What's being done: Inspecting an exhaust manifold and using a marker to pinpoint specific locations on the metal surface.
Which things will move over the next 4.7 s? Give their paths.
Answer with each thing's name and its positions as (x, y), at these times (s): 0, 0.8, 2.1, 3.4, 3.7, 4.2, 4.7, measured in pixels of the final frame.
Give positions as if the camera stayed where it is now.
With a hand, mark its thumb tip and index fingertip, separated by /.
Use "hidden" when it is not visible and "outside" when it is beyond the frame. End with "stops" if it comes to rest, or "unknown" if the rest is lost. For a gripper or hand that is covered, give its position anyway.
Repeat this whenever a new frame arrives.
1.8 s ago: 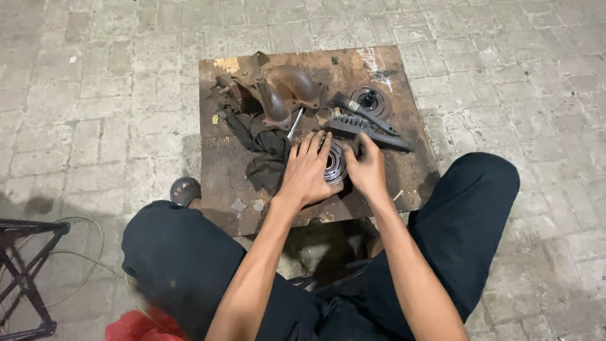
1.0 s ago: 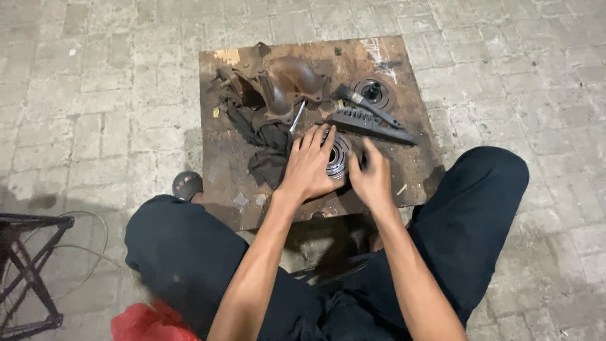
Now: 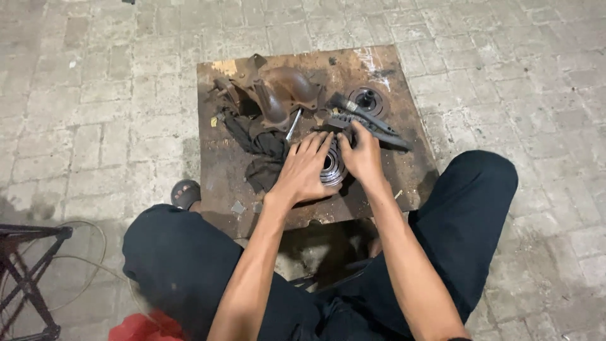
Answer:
small dark piece of sandpaper: (350, 137) (352, 177) (361, 168) (359, 173) (355, 147) (358, 152) (360, 169)
left hand: (337, 189)/(331, 134) (336, 193)/(315, 138) (336, 192)/(321, 136) stops
right hand: (344, 135)/(347, 128) (342, 176)/(352, 163) (347, 161)/(362, 148) (347, 166)/(358, 155) (347, 143)/(348, 144) (350, 149)/(353, 146) (349, 164)/(362, 153)

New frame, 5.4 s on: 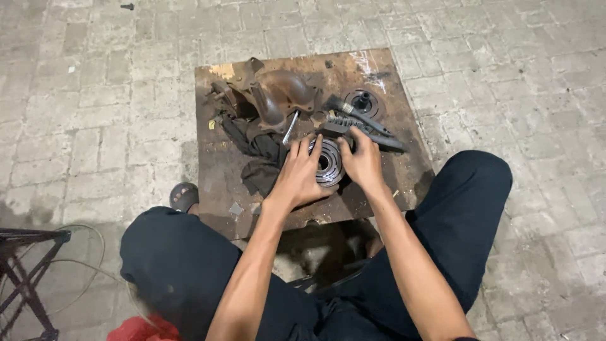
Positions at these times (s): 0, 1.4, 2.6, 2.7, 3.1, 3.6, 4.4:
dark cloth rag: (259, 154) (271, 154) stops
small dark piece of sandpaper: (349, 143) (401, 113) (404, 133) (396, 136) (341, 164) (341, 164) (326, 154)
left hand: (331, 191)/(320, 137) (287, 167)/(259, 148) (291, 194)/(292, 186) (290, 196)/(289, 190) (297, 192)/(290, 195) (302, 193)/(294, 196) (304, 188)/(295, 196)
right hand: (342, 140)/(344, 136) (384, 116)/(382, 118) (386, 139)/(395, 137) (380, 141)/(383, 140) (343, 170)/(335, 159) (341, 182)/(338, 173) (324, 156)/(321, 149)

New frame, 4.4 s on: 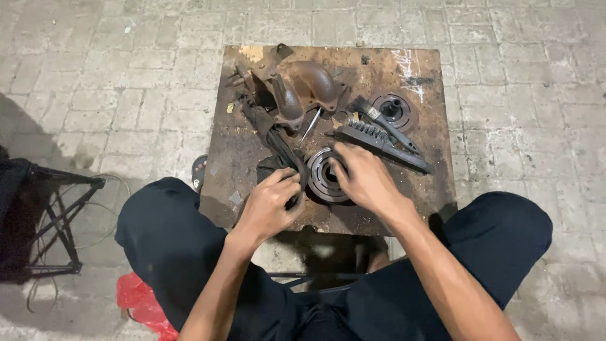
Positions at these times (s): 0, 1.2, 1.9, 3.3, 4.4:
dark cloth rag: (281, 153) (281, 152) (281, 153) (276, 148) (278, 140)
small dark piece of sandpaper: (337, 161) (347, 153) (319, 159) (333, 127) (342, 125)
left hand: (305, 194)/(294, 200) (308, 197)/(298, 205) (307, 194)/(299, 200) (300, 184)/(296, 186) (300, 179)/(296, 175)
right hand: (334, 164)/(334, 154) (345, 152)/(343, 153) (314, 159)/(316, 153) (325, 120)/(326, 126) (333, 124)/(335, 131)

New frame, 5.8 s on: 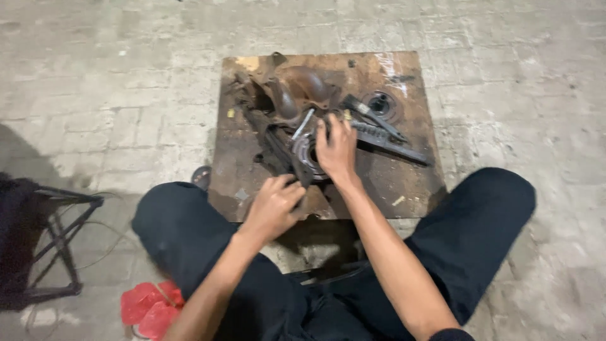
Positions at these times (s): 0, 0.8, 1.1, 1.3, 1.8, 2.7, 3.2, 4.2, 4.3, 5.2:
dark cloth rag: (277, 153) (274, 156) (274, 155) (278, 156) (277, 157) (280, 159) (283, 159) (293, 153) (295, 149) (286, 160)
small dark piece of sandpaper: (327, 125) (327, 128) (325, 128) (327, 129) (322, 130) (321, 132) (335, 129) (352, 137) stops
left hand: (304, 208)/(301, 197) (293, 192)/(286, 196) (296, 195)/(289, 196) (303, 206)/(296, 203) (308, 204)/(297, 210) (329, 216)/(314, 194) (313, 228)/(315, 202) (334, 202)/(333, 186) (331, 201)/(328, 188) (307, 219)/(292, 201)
right hand: (320, 123)/(325, 122) (320, 129)/(321, 131) (321, 128)/(321, 132) (320, 129)/(322, 134) (319, 129)/(319, 135) (320, 129)/(321, 130) (342, 122)/(345, 116) (367, 138)/(362, 129) (367, 141)/(353, 135) (362, 135)/(365, 134)

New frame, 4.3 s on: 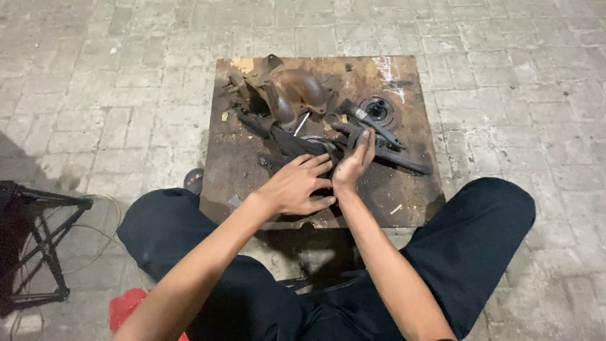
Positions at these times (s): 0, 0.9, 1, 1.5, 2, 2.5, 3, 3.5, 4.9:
dark cloth rag: (295, 146) (287, 156) (286, 156) (275, 152) (253, 160) (255, 172) (278, 211) (272, 157) (238, 146)
small dark piece of sandpaper: (353, 135) (353, 137) (353, 137) (420, 150) (415, 162) (374, 207) (415, 267) (402, 218) hidden
left hand: (331, 202)/(329, 187) (305, 220)/(291, 200) (303, 221)/(289, 201) (297, 193)/(283, 187) (297, 186)/(285, 182) (318, 225)/(305, 181) (353, 274)/(337, 223) (322, 197)/(319, 171) (245, 163)/(224, 138)
right hand: (371, 141)/(356, 134) (366, 134)/(369, 132) (369, 134)/(372, 133) (443, 138)/(429, 145) (394, 157)/(394, 168) (366, 223)/(362, 200) (410, 272)/(398, 263) (391, 225)/(376, 205) (331, 166)/(331, 130)

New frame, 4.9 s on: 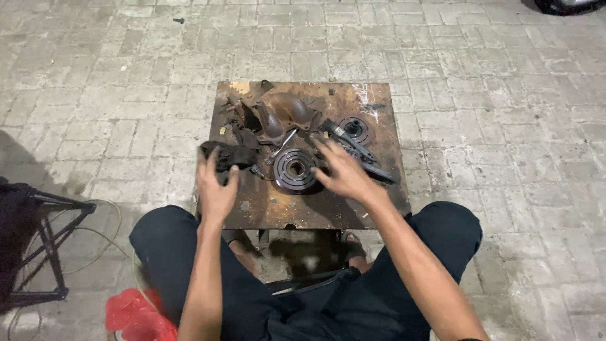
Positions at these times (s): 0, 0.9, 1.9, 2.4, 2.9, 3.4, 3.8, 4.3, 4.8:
round slotted metal pulley: (295, 170) (283, 166) (301, 155) (380, 83) (379, 91) (358, 101) (353, 97) (370, 107) (370, 107)
small dark piece of sandpaper: hidden (243, 183) (232, 185) (255, 184) (270, 182) (278, 193) (278, 195) (274, 199) (262, 194)
rusty exhaust manifold: (276, 114) (276, 114) (276, 114) (276, 114) (276, 114) (276, 114) (276, 114) (280, 117) (285, 121)
left hand: (235, 170)/(217, 148) (252, 173)/(253, 171) (237, 172)/(243, 170) (265, 176)/(263, 170) (280, 175)/(275, 168) (288, 186)/(282, 180) (287, 191)/(282, 182) (283, 195)/(281, 184) (271, 187)/(268, 179)
right hand: (310, 171)/(310, 141) (309, 171)/(312, 145) (293, 192)/(300, 135) (376, 112)/(389, 62) (370, 117)/(383, 71) (348, 126)/(360, 83) (340, 114)/(349, 80) (272, 128)/(284, 89) (271, 121)/(274, 104)

